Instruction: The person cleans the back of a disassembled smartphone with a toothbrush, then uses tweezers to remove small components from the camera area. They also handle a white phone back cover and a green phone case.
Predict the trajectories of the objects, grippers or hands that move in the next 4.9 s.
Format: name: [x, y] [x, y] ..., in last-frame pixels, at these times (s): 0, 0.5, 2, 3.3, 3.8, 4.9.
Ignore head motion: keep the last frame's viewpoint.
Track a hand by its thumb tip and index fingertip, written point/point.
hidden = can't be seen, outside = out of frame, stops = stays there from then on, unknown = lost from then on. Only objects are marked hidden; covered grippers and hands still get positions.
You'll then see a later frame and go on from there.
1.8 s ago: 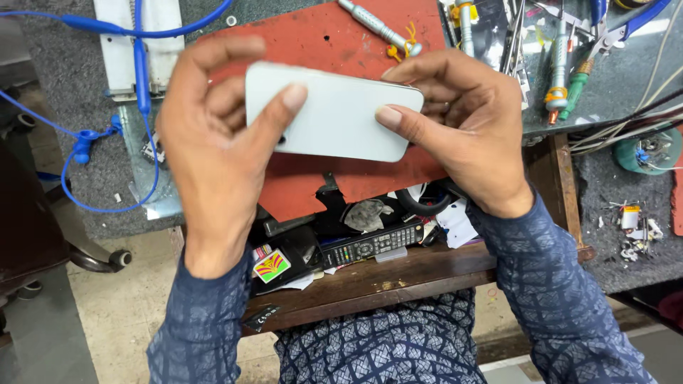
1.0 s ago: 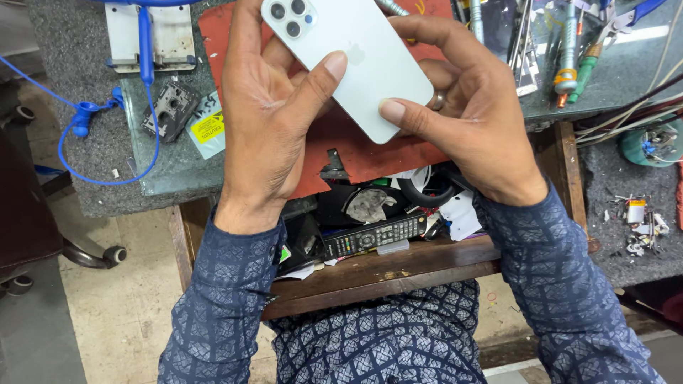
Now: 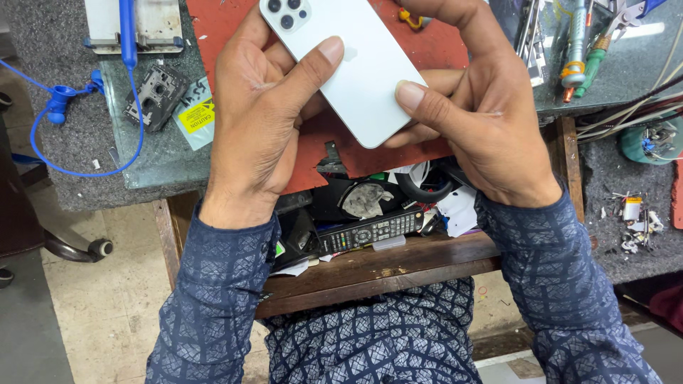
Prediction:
smartphone body with copper charging coil: [344, 58] [337, 48] [401, 80] [368, 85] [353, 87] [356, 72]
white phone back cover with green inner side: [344, 58] [337, 48] [399, 84] [365, 87] [350, 90] [354, 72]
left hand: [329, 50]/outside [325, 48]/outside [381, 90]/[394, 38] [356, 76]/[353, 22] [329, 50]/[332, 7] [336, 48]/outside
right hand: [406, 88]/[419, 2] [399, 95]/[431, 5] [393, 102]/[391, 80] [386, 122]/[382, 107] [384, 132]/[386, 133] [389, 113]/[394, 121]

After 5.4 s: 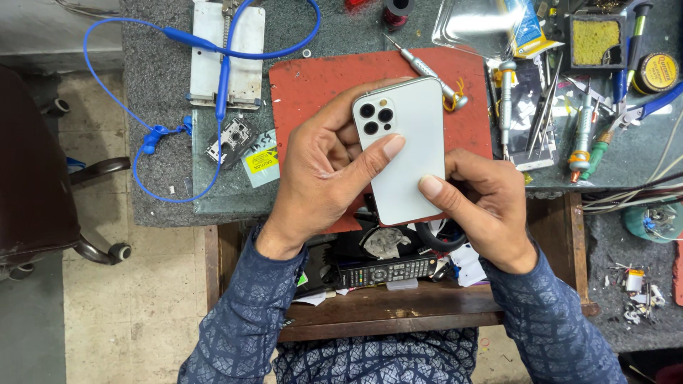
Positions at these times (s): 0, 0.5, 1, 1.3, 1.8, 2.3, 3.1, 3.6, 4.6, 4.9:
smartphone body with copper charging coil: [401, 149] [395, 142] [379, 137] [382, 153] [393, 151] stops
white phone back cover with green inner side: [401, 150] [395, 140] [386, 128] [391, 142] [405, 139] [401, 134] [396, 136] [401, 128] [457, 121] [466, 114]
left hand: [397, 146]/[396, 94] [389, 131]/[384, 80] [355, 128]/[342, 83] [340, 170]/[322, 123] [349, 182]/[362, 81] [354, 165]/[379, 53] [338, 167]/[379, 57] [331, 137]/[358, 58] [375, 124]/[382, 67] [369, 116]/[370, 70]
right hand: [426, 183]/[424, 185] [419, 172]/[420, 144] [395, 186]/[427, 101] [420, 187]/[422, 107] [429, 191]/[439, 101] [425, 182]/[442, 93] [429, 181]/[435, 106] [445, 151]/[440, 124] [525, 134]/[519, 118] [536, 133]/[536, 117]

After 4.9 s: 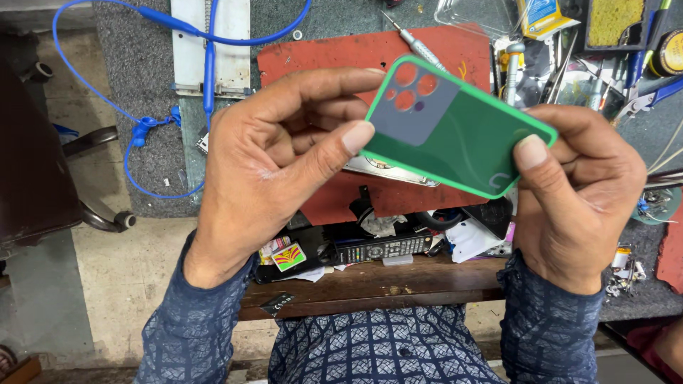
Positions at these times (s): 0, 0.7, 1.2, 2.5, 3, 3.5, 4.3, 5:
white phone back cover with green inner side: [459, 128] [463, 128] [393, 199] [390, 74] hidden hidden outside hidden
green and purple toothbrush: outside outside outside outside outside outside outside [596, 158]
left hand: [359, 137]/[361, 86] [278, 147]/[272, 115] [344, 204]/[328, 141] [365, 214]/[351, 169] [372, 215]/[365, 172] [361, 220]/[346, 181] [256, 225]/[254, 202] [306, 210]/[319, 193]
right hand: [529, 144]/[531, 125] [521, 153]/[522, 144] [465, 207]/[466, 193] [408, 131]/[435, 88] unknown

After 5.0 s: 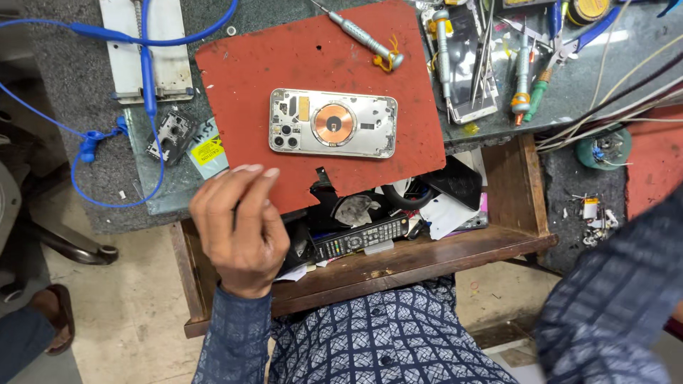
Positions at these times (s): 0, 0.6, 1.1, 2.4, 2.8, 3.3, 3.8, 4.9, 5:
green and purple toothbrush: [535, 104] [416, 155] [431, 132] [368, 114] [341, 110] [403, 115] [410, 123] [401, 125] [401, 125]
left hand: [262, 192]/[271, 171] [371, 185]/[350, 135] [345, 122]/[336, 97] [358, 176]/[361, 136] [359, 180]/[356, 139] [319, 135]/[272, 84] [290, 106]/[258, 87] [271, 78]/[268, 73] [269, 83]/[267, 71]

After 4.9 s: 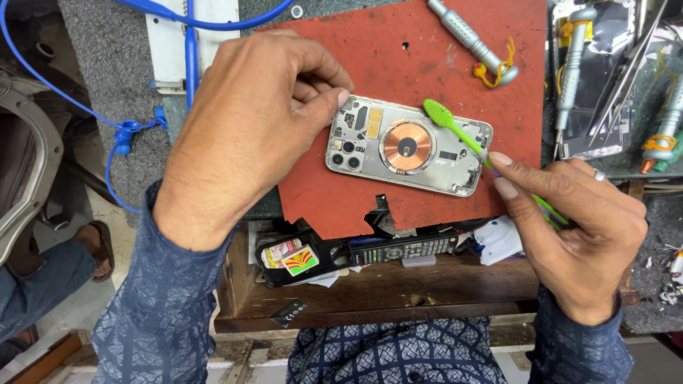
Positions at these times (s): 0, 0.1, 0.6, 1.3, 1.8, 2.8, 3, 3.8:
green and purple toothbrush: [492, 162] [492, 162] [492, 162] [490, 165] [487, 169] [487, 169] [486, 170] [510, 93]
left hand: [341, 93]/[337, 83] [338, 100]/[337, 83] [285, 163]/[346, 100] [280, 205]/[320, 157] [302, 219]/[329, 177] [291, 212]/[328, 179] [308, 211]/[345, 183] [338, 198]/[318, 152]
right hand: [503, 180]/[505, 153] [502, 179]/[505, 153] [500, 179]/[505, 153] [498, 180]/[500, 159] [493, 183]/[497, 160] [492, 183]/[497, 160] [495, 184]/[500, 160] [681, 121]/outside

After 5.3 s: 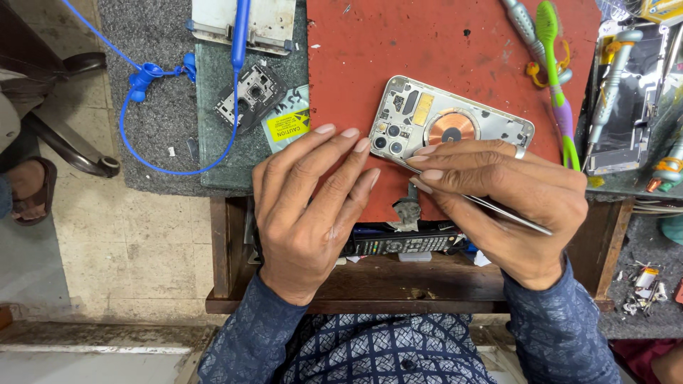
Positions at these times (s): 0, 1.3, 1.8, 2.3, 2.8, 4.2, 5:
metal tweezers: [470, 197] [465, 193] [456, 194] [459, 198] [456, 197] [446, 206] [443, 205]
left hand: [372, 174]/[364, 143] [369, 171]/[366, 143] [369, 170]/[366, 143] [369, 167]/[365, 144] [366, 168]/[365, 144] [371, 171]/[371, 132] [376, 167]/[371, 131]
right hand: [428, 184]/[432, 169] [428, 180]/[428, 165] [422, 182]/[423, 167] [424, 183]/[425, 167] [419, 185]/[422, 167] [412, 188]/[422, 181] [409, 187]/[419, 179]

